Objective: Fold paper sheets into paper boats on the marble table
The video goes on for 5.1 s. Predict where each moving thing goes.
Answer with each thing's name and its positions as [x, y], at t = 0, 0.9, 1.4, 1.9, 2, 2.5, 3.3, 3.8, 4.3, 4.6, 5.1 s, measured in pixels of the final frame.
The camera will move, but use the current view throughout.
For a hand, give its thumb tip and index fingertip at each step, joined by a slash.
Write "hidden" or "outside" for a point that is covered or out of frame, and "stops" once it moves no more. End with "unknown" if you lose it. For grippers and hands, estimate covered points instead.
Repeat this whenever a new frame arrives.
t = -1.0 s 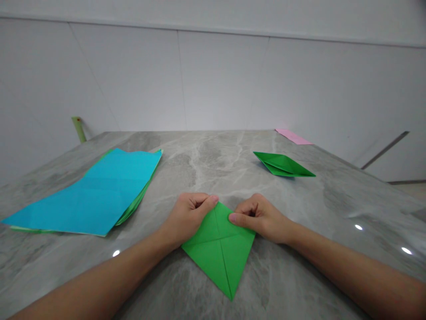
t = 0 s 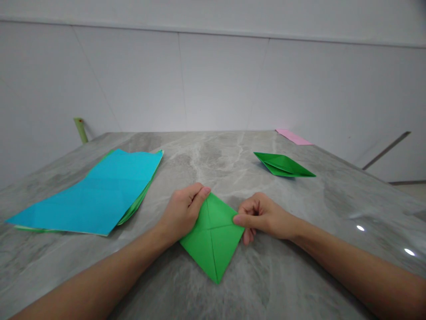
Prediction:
folded light green paper: [212, 233] [221, 185] [230, 212] [234, 215] [234, 215] [231, 214] [231, 208] [220, 212] [224, 203] stops
left hand: [209, 189]/[199, 207] [209, 191]/[213, 186] [216, 216]/[223, 196] [223, 226]/[234, 219] [224, 226]/[234, 218] [227, 235]/[230, 218] [226, 202]/[233, 199] [225, 204]/[227, 197] [226, 205]/[226, 194] [234, 217]/[234, 201] [228, 211]/[224, 195]
right hand: [232, 223]/[244, 234] [240, 208]/[230, 206] [236, 198]/[234, 182] [234, 205]/[235, 178] [234, 206]/[231, 182] [236, 208]/[219, 201] [242, 198]/[227, 181] [230, 215]/[208, 200] [231, 199]/[219, 188] [229, 201]/[218, 194] [230, 201]/[230, 217]

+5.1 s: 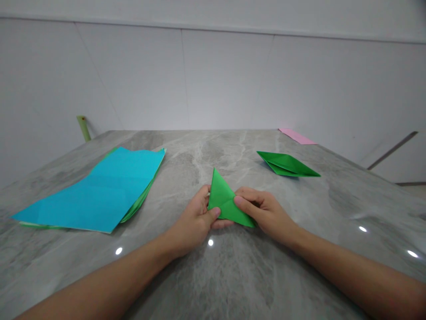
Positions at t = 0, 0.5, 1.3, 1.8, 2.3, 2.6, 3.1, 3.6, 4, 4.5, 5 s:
folded light green paper: [226, 203] [229, 209] [234, 213] [219, 220] [226, 223] [230, 202] [239, 197] [240, 199] [239, 196] [241, 199] [241, 200]
left hand: [232, 210]/[228, 194] [233, 206]/[229, 211] [230, 205]/[224, 212] [221, 204]/[222, 198] [226, 207]/[218, 195] [224, 203]/[214, 198] [223, 198]/[209, 192] [223, 196]/[218, 188] [222, 194]/[210, 195] [222, 196]/[207, 196] [219, 189]/[215, 199]
right hand: [234, 200]/[234, 217] [231, 206]/[240, 221] [240, 193]/[243, 215] [230, 210]/[230, 203] [231, 204]/[236, 204] [234, 198]/[237, 207] [232, 202]/[232, 211] [234, 200]/[231, 212] [238, 194]/[245, 176] [242, 191]/[250, 204] [242, 190]/[251, 203]

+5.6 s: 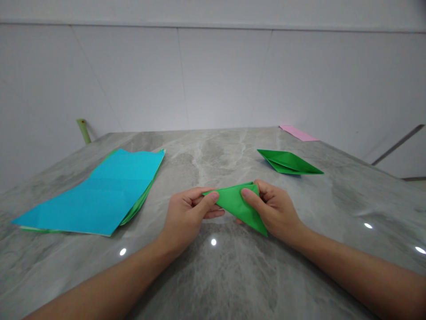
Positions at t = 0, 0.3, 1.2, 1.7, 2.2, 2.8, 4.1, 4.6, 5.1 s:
folded light green paper: [241, 202] [242, 202] [235, 217] [231, 187] [232, 186] [235, 186] [234, 184] [238, 183] [241, 184]
left hand: [221, 193]/[222, 193] [217, 188]/[222, 200] [229, 210]/[221, 230] [221, 194]/[225, 210] [232, 199]/[234, 213] [231, 202]/[235, 221] [233, 208]/[233, 226] [232, 205]/[232, 230] [239, 222]/[237, 238]
right hand: [241, 191]/[247, 203] [241, 191]/[250, 204] [233, 202]/[243, 212] [227, 204]/[234, 220] [227, 211]/[239, 225] [231, 210]/[244, 221] [230, 210]/[242, 220] [229, 218]/[241, 227] [232, 219]/[247, 230]

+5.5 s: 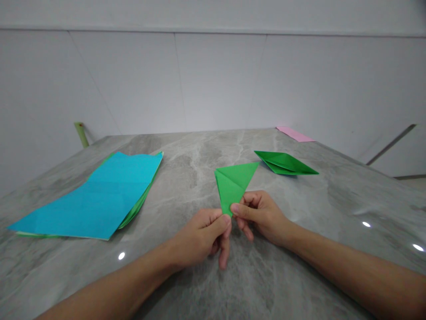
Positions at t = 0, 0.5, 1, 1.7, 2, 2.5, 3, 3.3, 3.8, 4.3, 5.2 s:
folded light green paper: [234, 183] [232, 182] [230, 182] [230, 178] [231, 180] [230, 178] [227, 189] [229, 188] [226, 192] [226, 196] [228, 195]
left hand: [233, 216]/[229, 237] [231, 208]/[226, 233] [235, 200]/[231, 218] [227, 193]/[229, 216] [227, 193]/[230, 217] [239, 199]/[238, 221] [239, 200]/[240, 220] [235, 202]/[238, 222] [233, 195]/[230, 204] [233, 196]/[231, 206] [246, 209]/[240, 210]
right hand: [229, 210]/[241, 223] [231, 206]/[240, 219] [230, 197]/[237, 207] [230, 194]/[236, 208] [232, 192]/[237, 207] [236, 190]/[242, 204] [237, 187]/[244, 203] [239, 191]/[245, 204] [231, 201]/[242, 215] [237, 191]/[246, 206] [240, 192]/[251, 206]

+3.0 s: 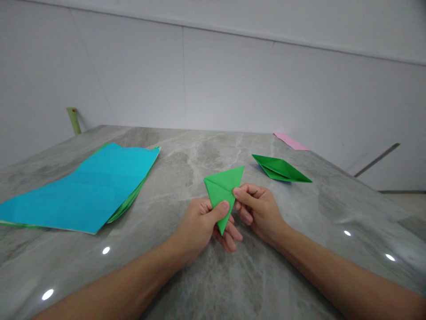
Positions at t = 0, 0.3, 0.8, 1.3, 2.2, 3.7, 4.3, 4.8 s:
folded light green paper: [224, 190] [226, 189] [223, 192] [222, 197] [224, 196] [220, 210] [222, 216] [220, 210]
left hand: [236, 202]/[234, 222] [231, 203]/[233, 224] [230, 196]/[226, 206] [229, 198]/[226, 207] [242, 211]/[235, 211] [233, 204]/[235, 204] [239, 207]/[236, 210] [237, 204]/[234, 207]
right hand: [234, 189]/[239, 205] [236, 193]/[240, 207] [227, 202]/[237, 217] [234, 193]/[241, 208] [237, 194]/[246, 209] [239, 193]/[244, 203] [243, 187]/[250, 198] [250, 181]/[246, 192]

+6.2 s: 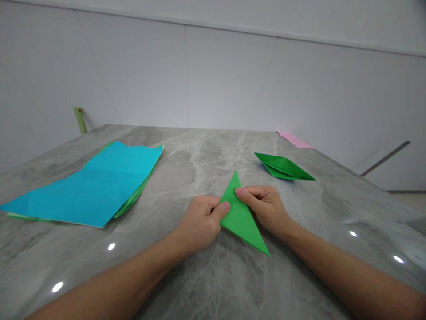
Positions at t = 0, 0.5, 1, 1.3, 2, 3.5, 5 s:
folded light green paper: [240, 216] [237, 214] [217, 190] [210, 188] [233, 226] [230, 240] [226, 211]
left hand: [234, 204]/[220, 227] [234, 206]/[230, 225] [212, 187]/[215, 203] [204, 181]/[205, 197] [233, 213]/[221, 229] [236, 205]/[231, 225] [229, 208]/[228, 208]
right hand: [235, 191]/[249, 212] [232, 200]/[251, 219] [224, 211]/[237, 228] [228, 221]/[243, 235] [237, 210]/[249, 229] [235, 192]/[242, 216] [226, 199]/[234, 216]

